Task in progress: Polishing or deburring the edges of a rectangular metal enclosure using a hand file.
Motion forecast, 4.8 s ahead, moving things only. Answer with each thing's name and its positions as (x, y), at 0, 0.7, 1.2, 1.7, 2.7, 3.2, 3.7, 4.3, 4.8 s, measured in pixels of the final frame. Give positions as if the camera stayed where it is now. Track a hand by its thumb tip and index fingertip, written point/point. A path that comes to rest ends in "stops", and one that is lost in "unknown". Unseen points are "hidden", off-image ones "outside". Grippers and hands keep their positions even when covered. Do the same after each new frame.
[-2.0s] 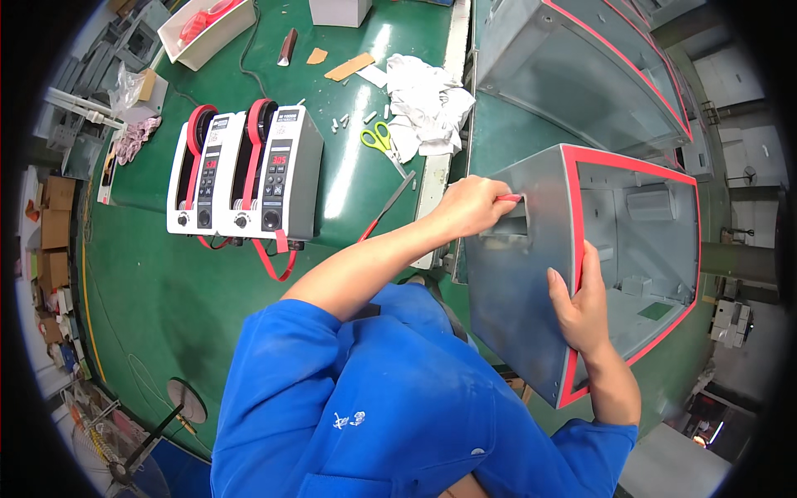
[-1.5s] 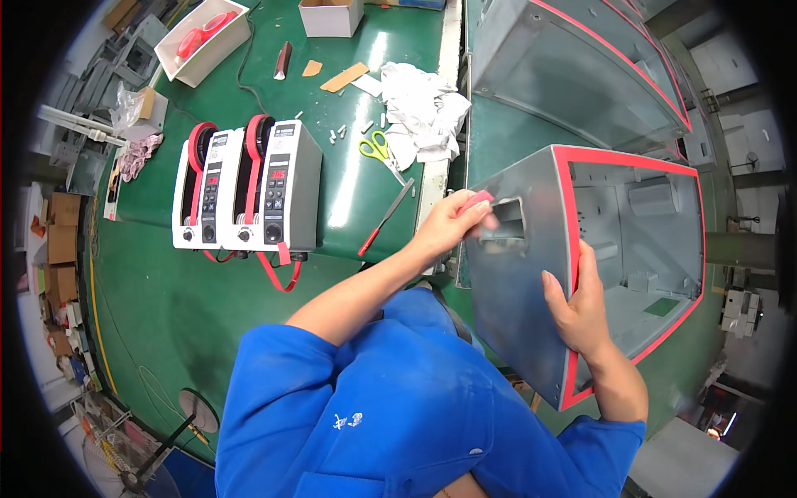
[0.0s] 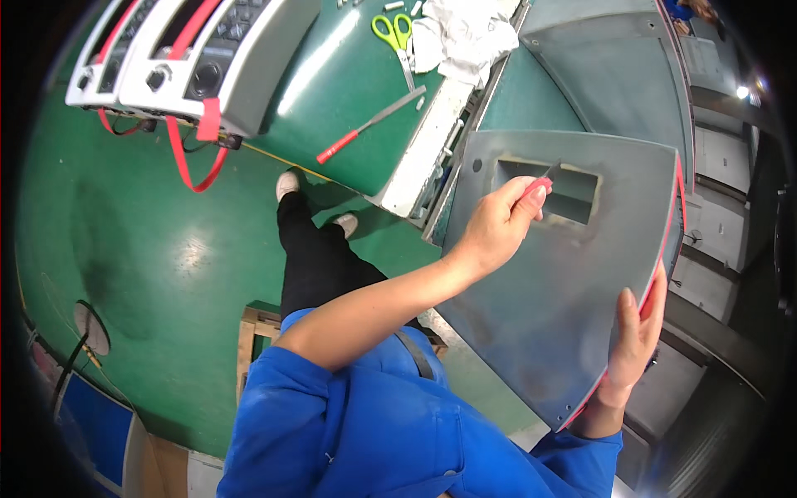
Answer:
blade with red tape-wrapped handle: (539, 186) (574, 207) hidden hidden hidden hidden (566, 136) (580, 191) (574, 191)
left hand: (544, 192)/(546, 191) (570, 212)/(564, 215) (589, 188)/(581, 186) (585, 196)/(581, 195) (562, 191)/(554, 191) (568, 194)/(570, 192) (562, 140)/(552, 150) (570, 199)/(573, 194) (573, 198)/(573, 189)
right hand: (626, 290)/(651, 248) (636, 294)/(676, 252) (633, 289)/(673, 248) (633, 287)/(669, 243) (640, 300)/(668, 265) (653, 307)/(674, 267) (660, 305)/(682, 268) (653, 301)/(679, 265) (653, 301)/(678, 261)

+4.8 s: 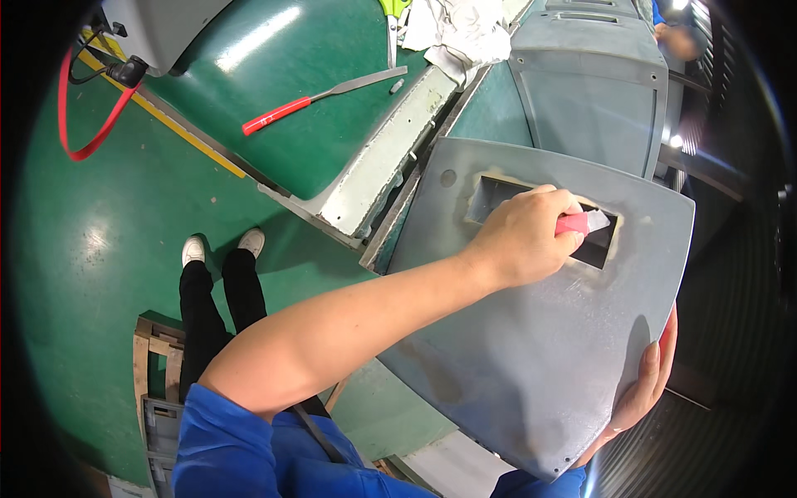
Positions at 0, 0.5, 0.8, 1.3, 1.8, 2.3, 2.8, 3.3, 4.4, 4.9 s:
blade with red tape-wrapped handle: (575, 223) (591, 218) hidden hidden hidden hidden hidden hidden outside outside
red-handled metal file: (323, 96) (323, 96) (323, 96) (323, 96) (323, 96) (323, 96) (323, 96) (323, 96) (543, 149) (572, 111)
left hand: (575, 231)/(571, 220) (586, 224)/(579, 217) (589, 219)/(580, 218) (582, 217)/(572, 221) (587, 217)/(578, 216) (582, 215)/(575, 215) (584, 220)/(579, 219) (409, 11)/outside (585, 226)/(581, 223) (602, 211)/(599, 212)

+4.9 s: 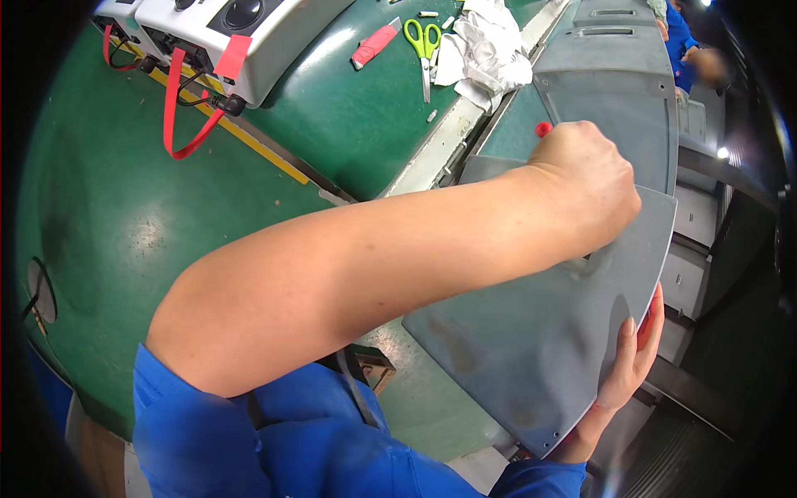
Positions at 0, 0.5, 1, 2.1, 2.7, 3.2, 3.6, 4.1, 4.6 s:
red-handled metal file: (545, 131) (562, 128) (549, 128) (521, 127) (523, 126) (544, 106) (533, 139) (522, 168) (532, 224)
left hand: (572, 206)/(573, 209) (580, 206)/(581, 205) (580, 199)/(575, 199) (562, 191)/(559, 193) (569, 189)/(567, 193) (583, 186)/(577, 187) (575, 186)/(575, 186) (576, 211)/(568, 210) (565, 187)/(542, 183)

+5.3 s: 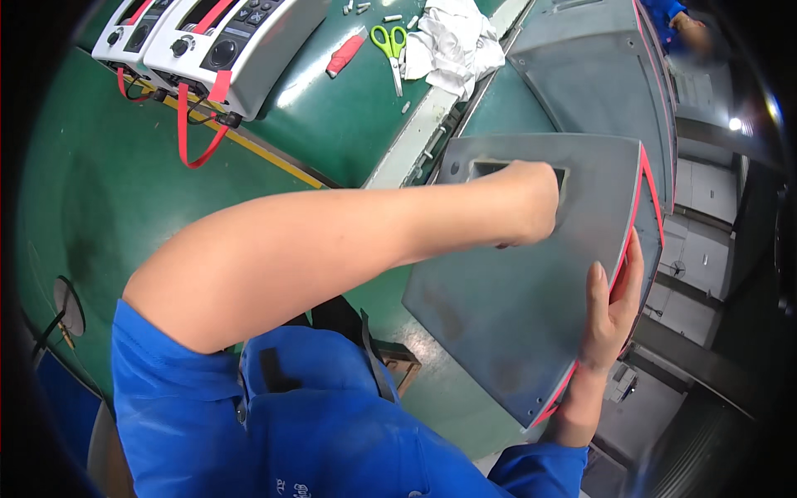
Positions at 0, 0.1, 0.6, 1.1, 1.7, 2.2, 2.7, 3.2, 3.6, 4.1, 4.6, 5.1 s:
red-handled metal file: (503, 244) (548, 206) (512, 215) (507, 187) (519, 132) (512, 130) (504, 141) (468, 174) (537, 178) (541, 175) (545, 162) (577, 180)
left hand: (525, 221)/(510, 230) (523, 215)/(505, 228) (527, 202)/(526, 217) (537, 181)/(521, 193) (538, 155)/(523, 159) (544, 164)/(526, 167) (527, 162)/(511, 168) (468, 169)/(476, 187) (529, 176)/(543, 190) (532, 176)/(546, 195) (537, 173)/(546, 184) (572, 191)/(571, 205)

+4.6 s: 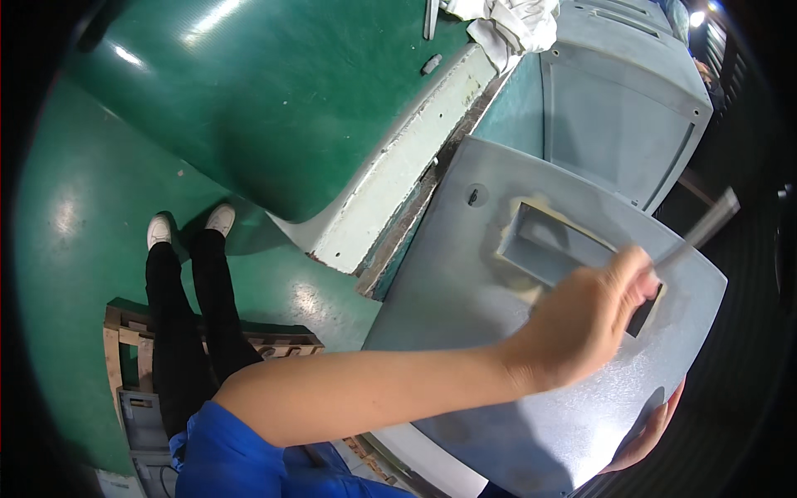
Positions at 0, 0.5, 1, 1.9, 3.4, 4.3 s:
red-handled metal file: (655, 270) (666, 295) (600, 320) (622, 330) (621, 337) (619, 348)
left hand: (648, 289)/(638, 290) (661, 309)/(645, 315) (574, 339)/(555, 345) (587, 389)/(583, 376) (587, 390)/(586, 365) (586, 400)/(584, 375)

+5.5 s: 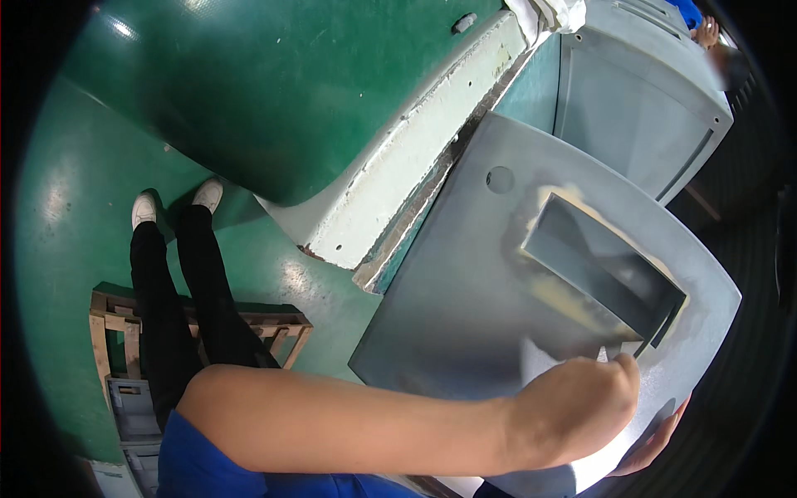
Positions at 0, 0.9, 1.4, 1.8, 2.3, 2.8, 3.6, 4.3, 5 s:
red-handled metal file: (639, 354) (634, 361) (641, 353) (608, 350) (565, 341) (569, 315) (602, 318) (604, 328) (604, 305)
left hand: (595, 407)/(597, 386) (598, 409)/(599, 386) (600, 403)/(601, 380) (566, 398)/(588, 358) (532, 358)/(541, 343) (547, 330)/(558, 306) (566, 334)/(595, 302) (575, 341)/(591, 312) (567, 325)/(593, 288)
right hand: (644, 434)/(677, 426) (661, 431)/(679, 411) (662, 428)/(679, 405) (659, 429)/(676, 405) (650, 425)/(661, 402) (636, 442)/(648, 420) (649, 415)/(655, 386) (602, 460)/(622, 423) (589, 465)/(624, 426)

